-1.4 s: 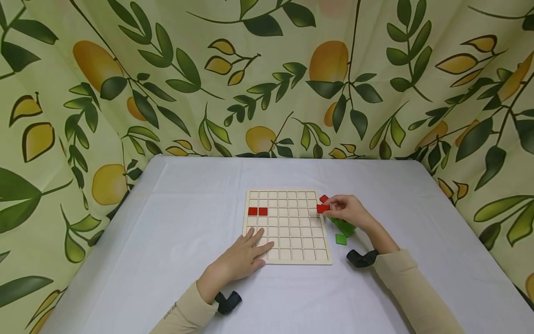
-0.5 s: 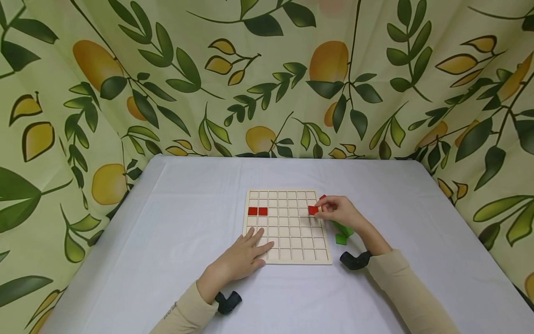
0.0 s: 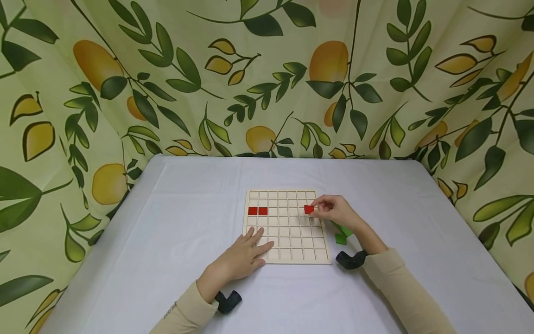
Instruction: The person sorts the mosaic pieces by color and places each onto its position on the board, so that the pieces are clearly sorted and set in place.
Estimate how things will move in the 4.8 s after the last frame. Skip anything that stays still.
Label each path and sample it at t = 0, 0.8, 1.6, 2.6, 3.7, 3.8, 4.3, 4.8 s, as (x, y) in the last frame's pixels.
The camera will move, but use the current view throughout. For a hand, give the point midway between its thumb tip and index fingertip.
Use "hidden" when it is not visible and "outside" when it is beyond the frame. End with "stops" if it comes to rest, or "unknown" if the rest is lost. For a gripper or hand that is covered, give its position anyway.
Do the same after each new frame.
red square mosaic tile: (309, 210) (301, 211) (295, 211) (287, 211) (277, 209) stops
right hand: (315, 213) (307, 213) (300, 215) (292, 215) (280, 211) stops

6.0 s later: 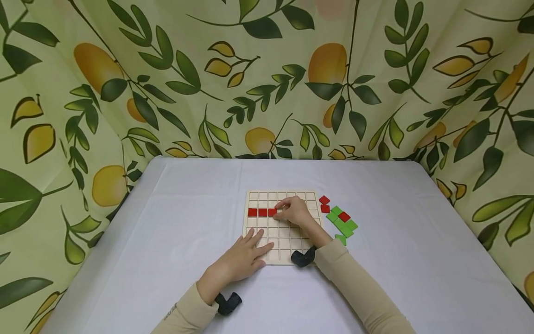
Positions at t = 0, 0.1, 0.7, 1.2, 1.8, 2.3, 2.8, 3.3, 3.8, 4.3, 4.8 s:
right hand: (276, 214) (276, 214) (280, 216) (286, 220) (300, 220) (315, 219) (331, 217) (346, 214) (350, 218) (351, 218) (359, 215)

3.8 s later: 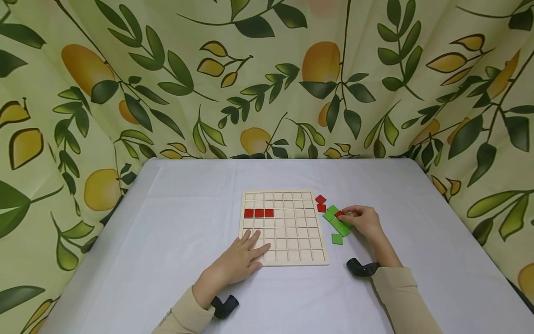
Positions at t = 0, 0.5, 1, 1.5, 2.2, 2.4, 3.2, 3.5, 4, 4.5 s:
red square mosaic tile: (340, 214) (341, 213) (348, 211) (351, 211) (351, 211) (350, 211) (343, 207) (339, 206) (332, 208) (325, 209)
right hand: (346, 217) (347, 217) (355, 213) (359, 215) (360, 216) (360, 215) (352, 211) (347, 210) (340, 211) (331, 212)

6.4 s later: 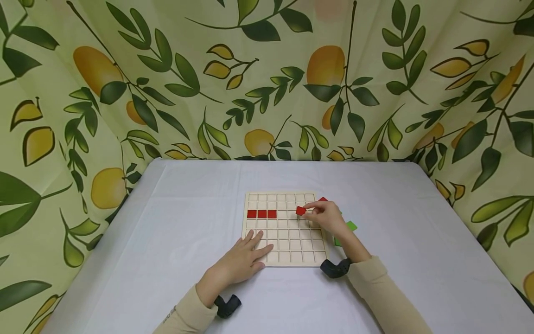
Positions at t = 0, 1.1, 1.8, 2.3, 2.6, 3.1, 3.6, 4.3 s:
red square mosaic tile: (300, 211) (290, 213) (286, 214) stops
right hand: (307, 214) (295, 215) (291, 215) stops

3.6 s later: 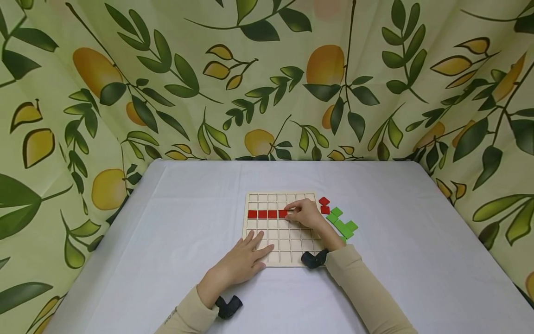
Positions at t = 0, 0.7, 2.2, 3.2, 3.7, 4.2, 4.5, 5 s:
right hand: (287, 215) (288, 214) (313, 206) (326, 202) stops

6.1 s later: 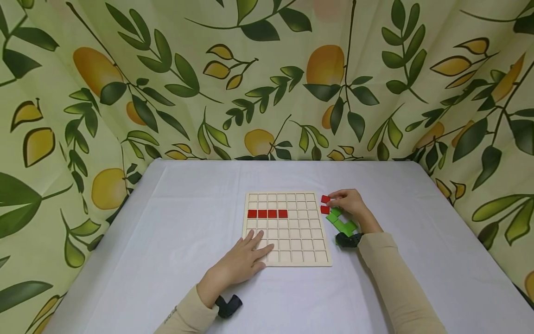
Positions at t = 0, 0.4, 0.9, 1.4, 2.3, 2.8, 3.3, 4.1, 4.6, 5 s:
red square mosaic tile: (325, 199) (326, 199) (325, 198) (322, 199) (315, 201) (311, 203) (307, 207) (301, 209) (297, 210) (294, 211)
right hand: (333, 201) (332, 200) (332, 199) (328, 200) (321, 203) (318, 204) (313, 208) (307, 210) (303, 212) (300, 213)

